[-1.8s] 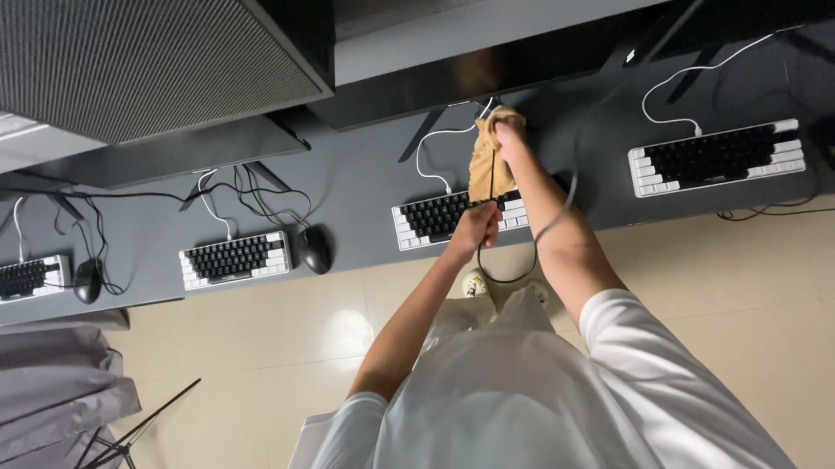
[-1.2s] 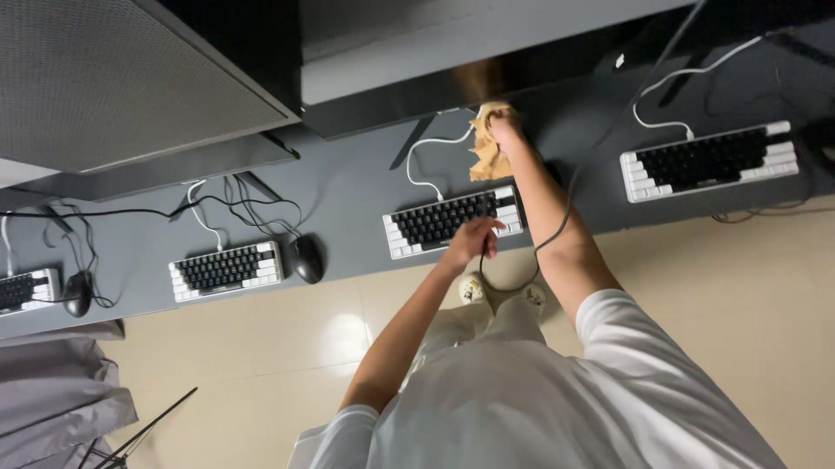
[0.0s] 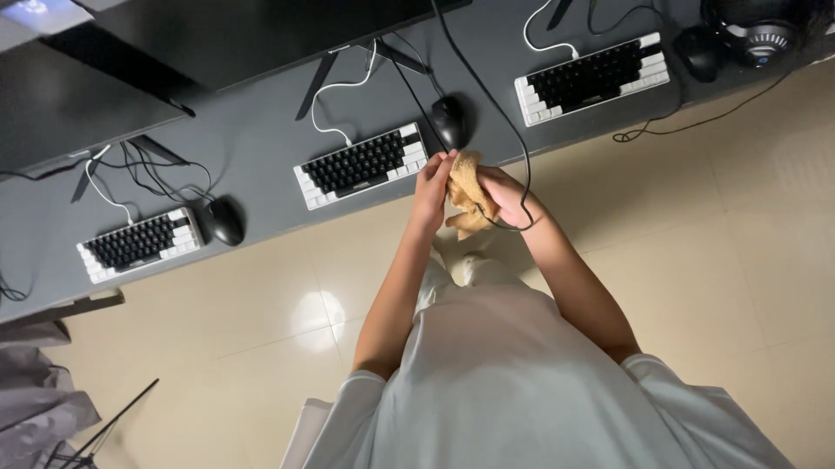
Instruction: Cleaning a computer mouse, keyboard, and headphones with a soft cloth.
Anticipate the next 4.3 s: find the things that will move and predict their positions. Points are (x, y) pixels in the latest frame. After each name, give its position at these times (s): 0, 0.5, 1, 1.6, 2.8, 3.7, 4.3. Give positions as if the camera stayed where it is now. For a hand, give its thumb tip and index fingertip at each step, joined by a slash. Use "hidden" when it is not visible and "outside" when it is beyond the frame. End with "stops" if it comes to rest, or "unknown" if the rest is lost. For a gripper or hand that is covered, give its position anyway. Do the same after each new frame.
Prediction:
tan cleaning cloth: (467, 195) (498, 219) (511, 150) (510, 148) (465, 74) outside outside
left hand: (452, 154)/(456, 162) (475, 174)/(478, 174) (475, 155)/(472, 151) (433, 185)/(426, 170) (467, 171)/(457, 189) (414, 11)/(416, 35) (384, 3)/outside
right hand: (471, 170)/(455, 175) (505, 194)/(486, 197) (500, 176)/(503, 152) (511, 152)/(512, 137) (470, 56)/(457, 40) outside outside

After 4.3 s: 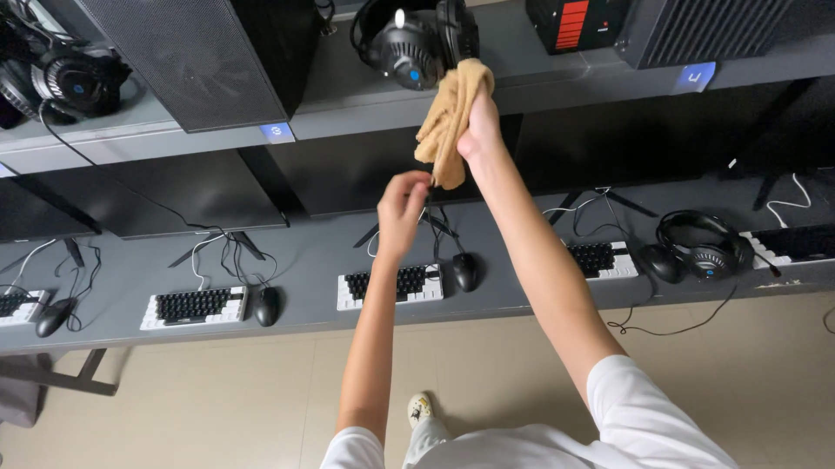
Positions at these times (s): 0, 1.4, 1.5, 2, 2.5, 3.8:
tan cleaning cloth: (451, 117) (473, 311) (489, 322) (491, 265) (466, 302) (507, 317)
black wired headset: (415, 42) (379, 235) (380, 240) (439, 270) (413, 259) (457, 279)
left hand: (427, 187)/(427, 180) (353, 234)/(350, 208) (351, 237)/(347, 213) (433, 273)/(457, 256) (407, 267)/(443, 255) (406, 276)/(425, 299)
right hand: (478, 72)/(454, 73) (464, 314)/(456, 306) (480, 315)/(473, 301) (466, 267)/(465, 255) (441, 346)/(442, 314) (474, 288)/(457, 282)

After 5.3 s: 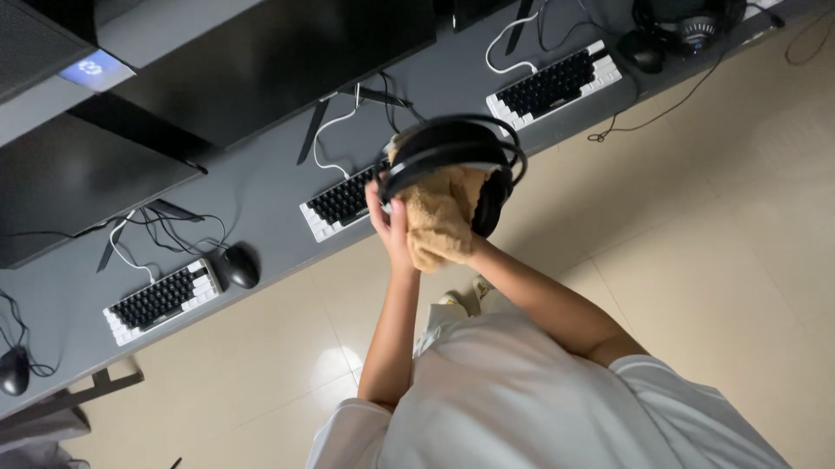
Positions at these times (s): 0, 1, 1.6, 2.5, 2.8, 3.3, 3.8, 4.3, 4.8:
tan cleaning cloth: (440, 215) (463, 225) (448, 208) (490, 164) (451, 159) (465, 175) (437, 189) (453, 206) (436, 197)
black wired headset: (457, 163) (459, 169) (427, 140) (412, 179) (394, 164) (447, 128) (413, 141) (456, 163) (429, 143)
left hand: (404, 201)/(391, 184) (425, 190)/(406, 168) (394, 174)/(392, 167) (373, 196)/(408, 174) (370, 195)/(398, 174) (402, 181)/(416, 162) (369, 181)/(389, 169) (416, 194)/(412, 160) (387, 174)/(403, 163)
right hand: (414, 232)/(405, 202) (433, 235)/(424, 198) (436, 222)/(440, 195) (447, 176)/(437, 151) (418, 185)/(411, 163) (409, 229)/(402, 200) (421, 232)/(416, 205) (458, 173)/(440, 175) (425, 206)/(425, 192)

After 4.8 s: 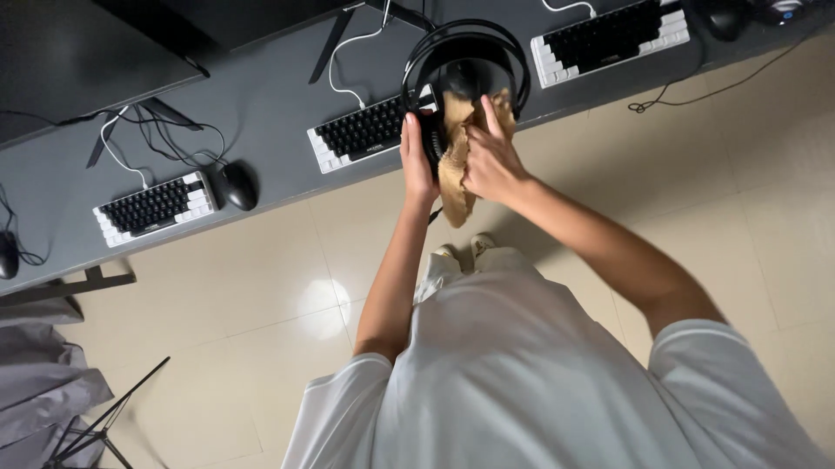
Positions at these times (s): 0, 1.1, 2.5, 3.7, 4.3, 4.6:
tan cleaning cloth: (459, 154) (497, 127) (483, 162) (506, 172) (485, 173) (485, 184)
black wired headset: (463, 91) (476, 158) (492, 184) (467, 106) (453, 113) (452, 115)
left hand: (411, 117)/(430, 108) (477, 178)/(458, 159) (498, 200)/(475, 183) (417, 102)/(417, 110) (417, 115)/(407, 111) (420, 119)/(410, 105)
right hand: (446, 161)/(449, 146) (492, 139)/(487, 123) (490, 172)/(486, 177) (526, 133)/(505, 134) (511, 136)/(490, 134) (513, 148)/(498, 159)

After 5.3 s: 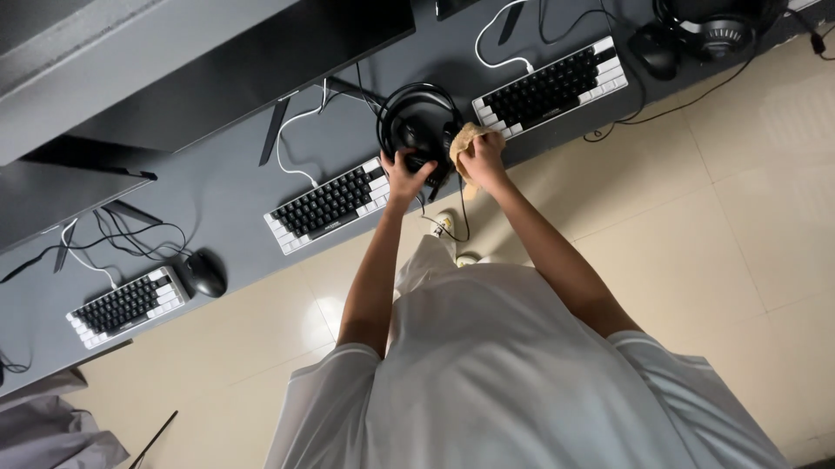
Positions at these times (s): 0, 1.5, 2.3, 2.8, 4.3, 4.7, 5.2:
tan cleaning cloth: (467, 150) (389, 301) (362, 278) (380, 226) (306, 222) (290, 227) (299, 234)
black wired headset: (420, 134) (653, 19) stops
black wired mouse: (205, 275) (205, 275) (205, 275) (267, 269) (137, 324) (115, 327) (85, 330)
left hand: (434, 164)/(410, 148) (338, 336)/(331, 329) (299, 268)/(297, 254) (352, 243)/(312, 220) (252, 248)/(249, 229) (237, 239)/(278, 207) (286, 242)/(298, 231)
right hand: (461, 150)/(472, 136) (401, 259)/(382, 268) (374, 285)/(351, 271) (386, 222)/(374, 222) (292, 206)/(285, 208) (290, 244)/(285, 214) (314, 243)/(304, 233)

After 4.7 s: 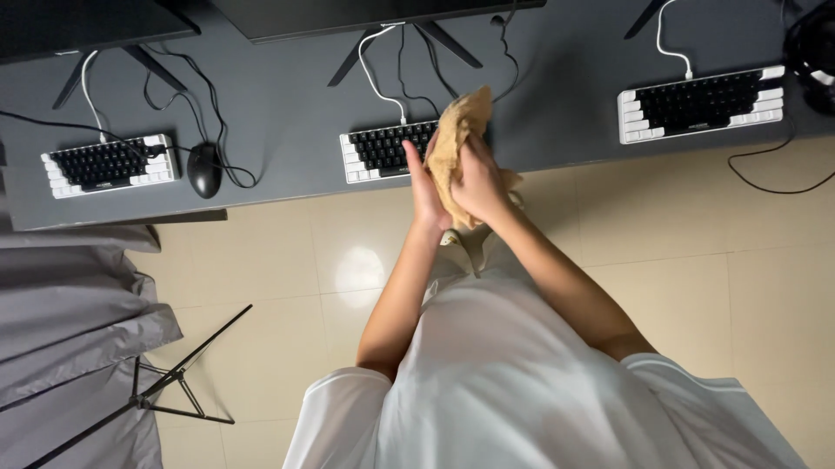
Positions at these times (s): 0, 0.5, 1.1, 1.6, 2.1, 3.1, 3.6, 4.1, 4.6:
tan cleaning cloth: (457, 150) (437, 162) (417, 136) (412, 109) (419, 109) (419, 99) (543, 151) (623, 186) (577, 194)
black wired mouse: (426, 186) (402, 174) (378, 161) (339, 119) (317, 109) (369, 153) (498, 201) (586, 162) (633, 174)
left hand: (408, 143)/(451, 124) (427, 165)/(436, 159) (445, 172)/(420, 153) (408, 165)/(400, 130) (371, 151)/(377, 127) (389, 162)/(392, 147) (479, 176)/(480, 169) (532, 128)/(517, 119) (519, 132)/(521, 127)
right hand: (449, 167)/(457, 134) (451, 177)/(443, 163) (428, 129)/(417, 132) (410, 80)/(400, 91) (408, 89)/(406, 78) (421, 92)/(412, 85) (546, 146)/(539, 132) (640, 176)/(627, 165) (581, 209)/(578, 181)

